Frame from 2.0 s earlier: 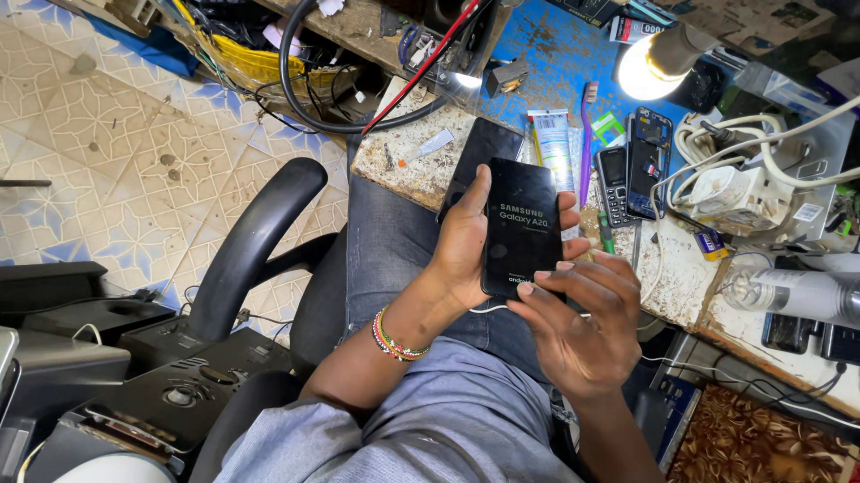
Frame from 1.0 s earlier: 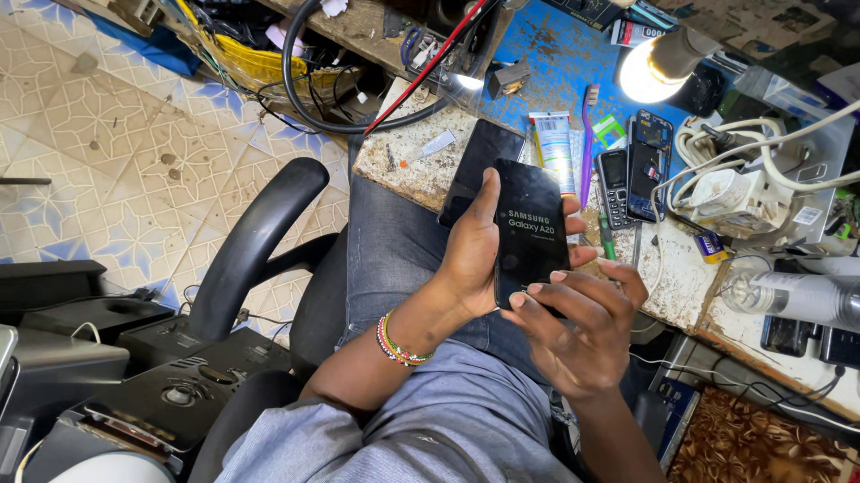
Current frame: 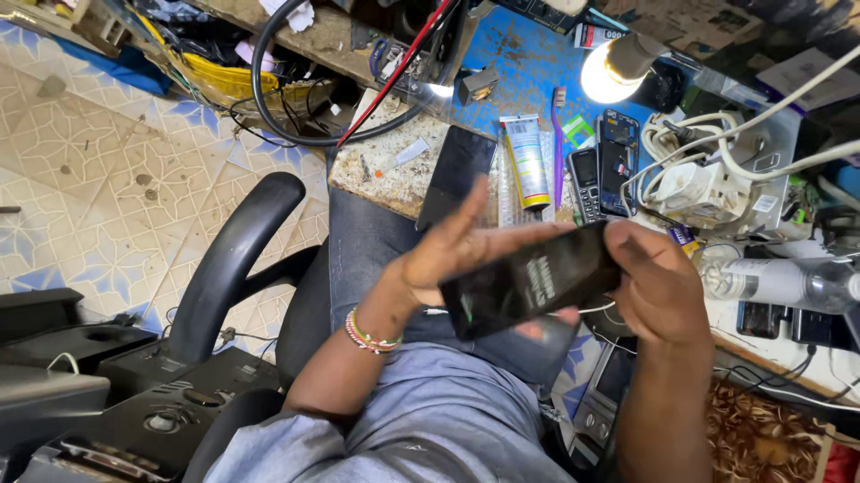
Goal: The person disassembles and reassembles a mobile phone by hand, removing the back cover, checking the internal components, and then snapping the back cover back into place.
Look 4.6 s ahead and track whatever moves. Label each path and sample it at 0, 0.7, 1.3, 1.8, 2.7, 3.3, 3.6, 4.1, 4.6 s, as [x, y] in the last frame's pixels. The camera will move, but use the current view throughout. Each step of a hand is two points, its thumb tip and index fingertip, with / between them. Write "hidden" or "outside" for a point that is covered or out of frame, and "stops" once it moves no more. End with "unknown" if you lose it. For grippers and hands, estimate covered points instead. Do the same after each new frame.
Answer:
Samsung Galaxy smartphone: [532, 279] [513, 268] [512, 284] [510, 289] [529, 320] [520, 313] [525, 320] [520, 302] [482, 258]
left hand: [480, 182]/[570, 227] [507, 226]/[525, 204] [525, 261]/[544, 245] [533, 273]/[546, 254] [553, 329]/[581, 304] [561, 328]/[570, 303] [561, 332]/[576, 306] [557, 308]/[567, 283] [468, 209]/[463, 175]
right hand: [615, 231]/[595, 247] [580, 328]/[560, 281] [544, 303]/[546, 296] [545, 305]/[541, 294] [552, 338]/[535, 322] [552, 340]/[548, 358] [556, 339]/[548, 349] [545, 324]/[542, 340] [512, 318]/[525, 290]

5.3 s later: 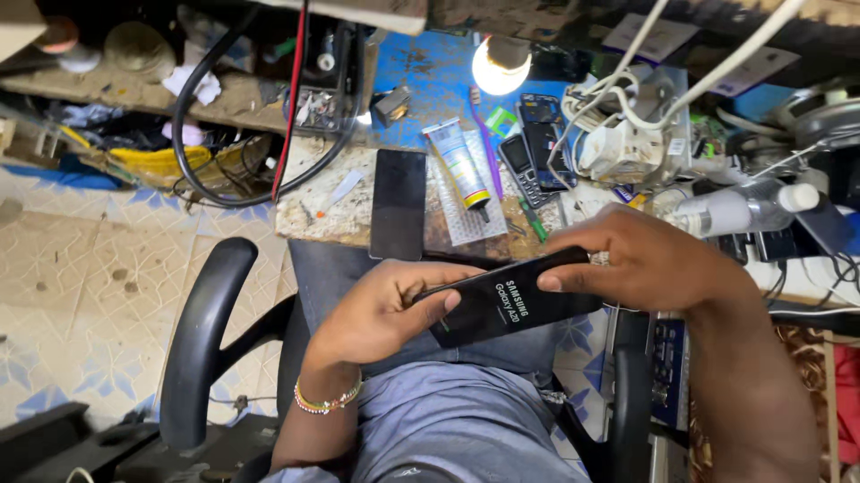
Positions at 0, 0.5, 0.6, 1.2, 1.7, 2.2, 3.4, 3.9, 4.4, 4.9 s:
Samsung Galaxy smartphone: [511, 297] [539, 265] [539, 270] [559, 309] [563, 312] [556, 313] [493, 328] [502, 305] [508, 268] [444, 206]
left hand: [459, 297]/[486, 269] [461, 288]/[480, 254] [462, 292]/[482, 259] [479, 313]/[504, 288] [480, 327]/[507, 294] [486, 332]/[510, 303] [468, 344]/[472, 320] [475, 318]/[479, 293] [481, 269]/[500, 249] [424, 219]/[433, 192]
right hand: [544, 284]/[537, 291] [573, 280]/[569, 302] [572, 288]/[577, 319] [579, 288]/[587, 264] [597, 288]/[591, 263] [609, 298]/[606, 266] [551, 330]/[583, 301] [552, 305]/[585, 277] [515, 243]/[532, 214] [460, 244]/[447, 230]

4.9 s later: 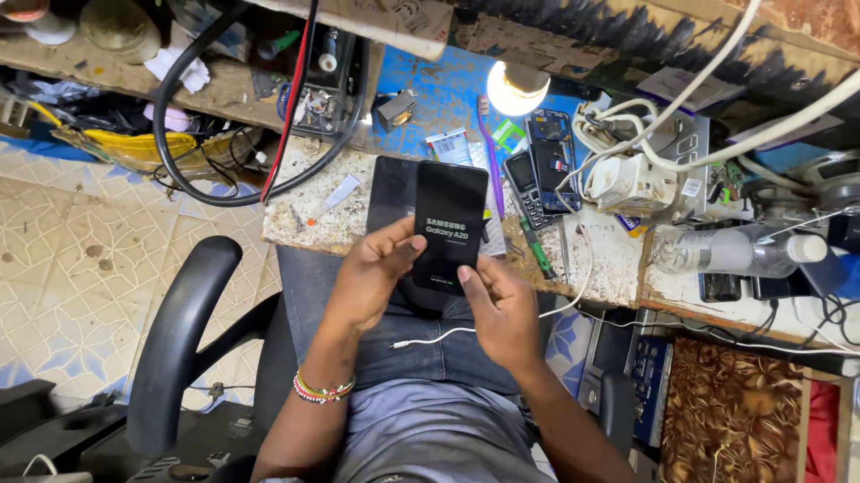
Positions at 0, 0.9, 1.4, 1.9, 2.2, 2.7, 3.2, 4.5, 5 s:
Samsung Galaxy smartphone: [447, 228] [413, 249] [373, 237] [377, 237] [381, 240] [399, 251] [401, 251] [407, 248] [415, 248]
dark blue phone midframe: [554, 161] [554, 161] [554, 161] [554, 161] [554, 161] [554, 161] [551, 160] [464, 208] [473, 208]
phone back cover: hidden hidden hidden hidden hidden hidden hidden [444, 214] [449, 235]
glue tube with yellow band: [451, 150] [451, 150] [451, 150] [437, 89] stops
left hand: [425, 239]/[436, 210] [362, 206]/[455, 205] [335, 195]/[409, 198] [350, 191]/[409, 201] [354, 196]/[421, 204] [380, 208]/[439, 214] [387, 210]/[442, 214] [397, 206]/[438, 213] [405, 208]/[444, 214]
right hand: [462, 270]/[448, 254] [534, 202]/[556, 185] [458, 239]/[490, 200] [430, 143]/[456, 117] [450, 258]/[457, 224] [533, 219]/[584, 204] [536, 207]/[582, 207] [467, 267]/[505, 239] [457, 264]/[483, 240]

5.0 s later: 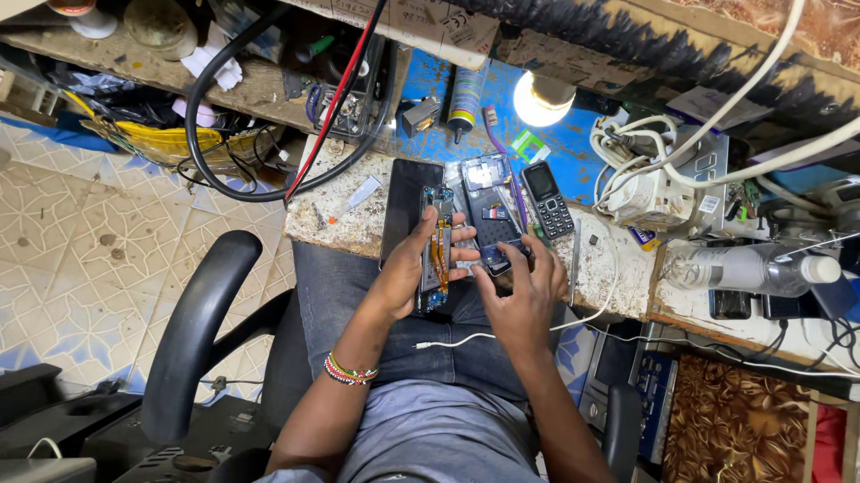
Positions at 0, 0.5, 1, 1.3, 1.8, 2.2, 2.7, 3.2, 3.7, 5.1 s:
Samsung Galaxy smartphone: [435, 251] [436, 252] [439, 251] [440, 250] [439, 250] [445, 252] [447, 252] [450, 258] [453, 256] [448, 263]
dark blue phone midframe: [493, 215] [499, 212] [541, 193] [533, 202] [465, 250] [465, 252] [504, 251] [455, 259] [453, 257] [448, 263]
left hand: [430, 211]/[464, 219] [435, 212]/[466, 219] [437, 214]/[466, 219] [432, 210]/[475, 214] [402, 212]/[481, 203] [412, 216]/[487, 211] [399, 211]/[478, 197] [401, 216]/[481, 201] [439, 238]/[485, 202] [433, 234]/[459, 217]
right hand: [475, 269]/[502, 246] [504, 259]/[508, 254] [591, 239]/[591, 233] [588, 252]/[584, 246] [502, 297]/[498, 264] [461, 317]/[499, 259] [483, 325]/[521, 270] [435, 328]/[496, 272] [428, 329]/[491, 270] [483, 323]/[475, 314]

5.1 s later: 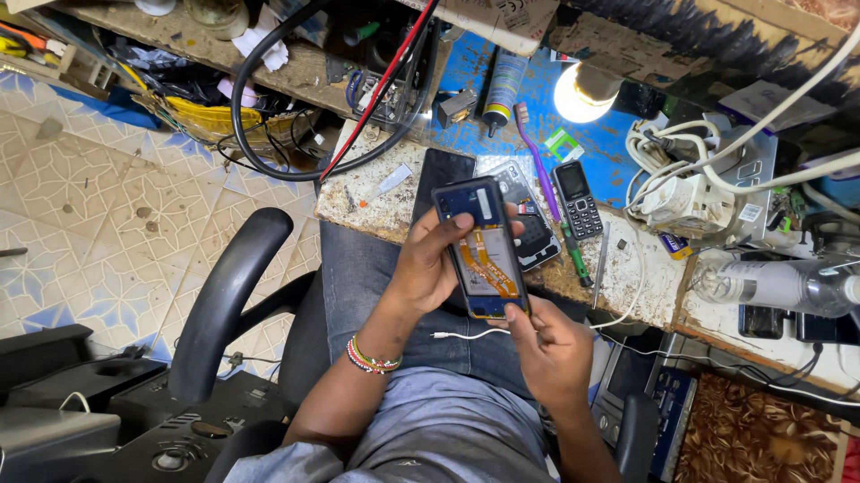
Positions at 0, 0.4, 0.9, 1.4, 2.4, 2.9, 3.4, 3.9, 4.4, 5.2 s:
Samsung Galaxy smartphone: [481, 250] [466, 267] [473, 282] [464, 297] [449, 317] [483, 288] [477, 269] [476, 268] [462, 261] [479, 249]
dark blue phone midframe: [481, 250] [466, 267] [474, 282] [466, 297] [449, 317] [483, 288] hidden hidden hidden hidden
left hand: [470, 218]/[496, 204] [466, 231]/[475, 232] [458, 250]/[469, 234] [436, 247]/[450, 239] [403, 280]/[421, 260] [409, 256]/[519, 177] [470, 234]/[481, 218] [476, 234]/[485, 224] [447, 213]/[452, 201] [447, 199]/[487, 186]
right hand: [511, 312]/[503, 303] [497, 329]/[500, 302] [493, 324]/[492, 298] [484, 343]/[483, 316] [460, 358]/[463, 324] [513, 298]/[482, 297] [519, 330]/[517, 288] [510, 317]/[512, 295] [506, 326]/[513, 305] [484, 317]/[463, 317]

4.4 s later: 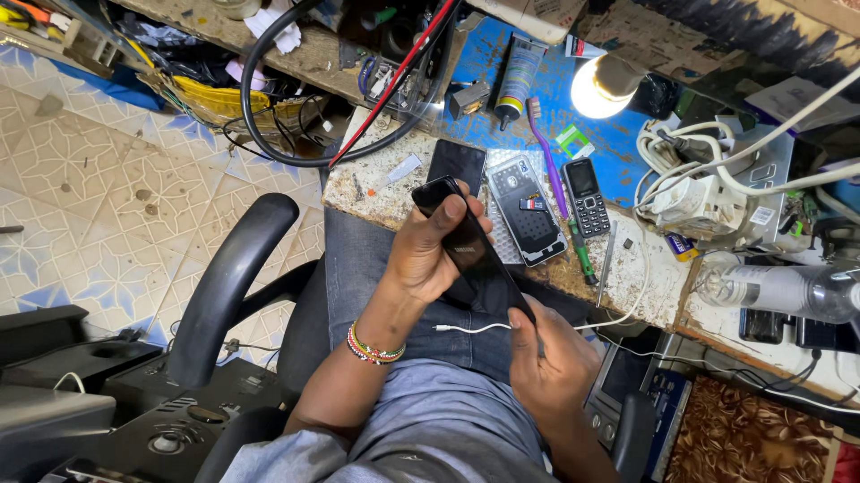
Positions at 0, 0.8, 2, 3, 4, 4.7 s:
Samsung Galaxy smartphone: [472, 251] [492, 239] [532, 286] [535, 281] [524, 254] [492, 259]
left hand: [459, 202]/[464, 191] [463, 186]/[502, 176] [526, 297]/[567, 265] [500, 283]/[524, 215] [508, 291]/[530, 203] [498, 242]/[550, 206]
right hand: [515, 317]/[521, 297] [491, 308]/[469, 308] [513, 326]/[501, 308] [543, 341]/[528, 341] [512, 350]/[510, 294] [507, 365]/[544, 326]

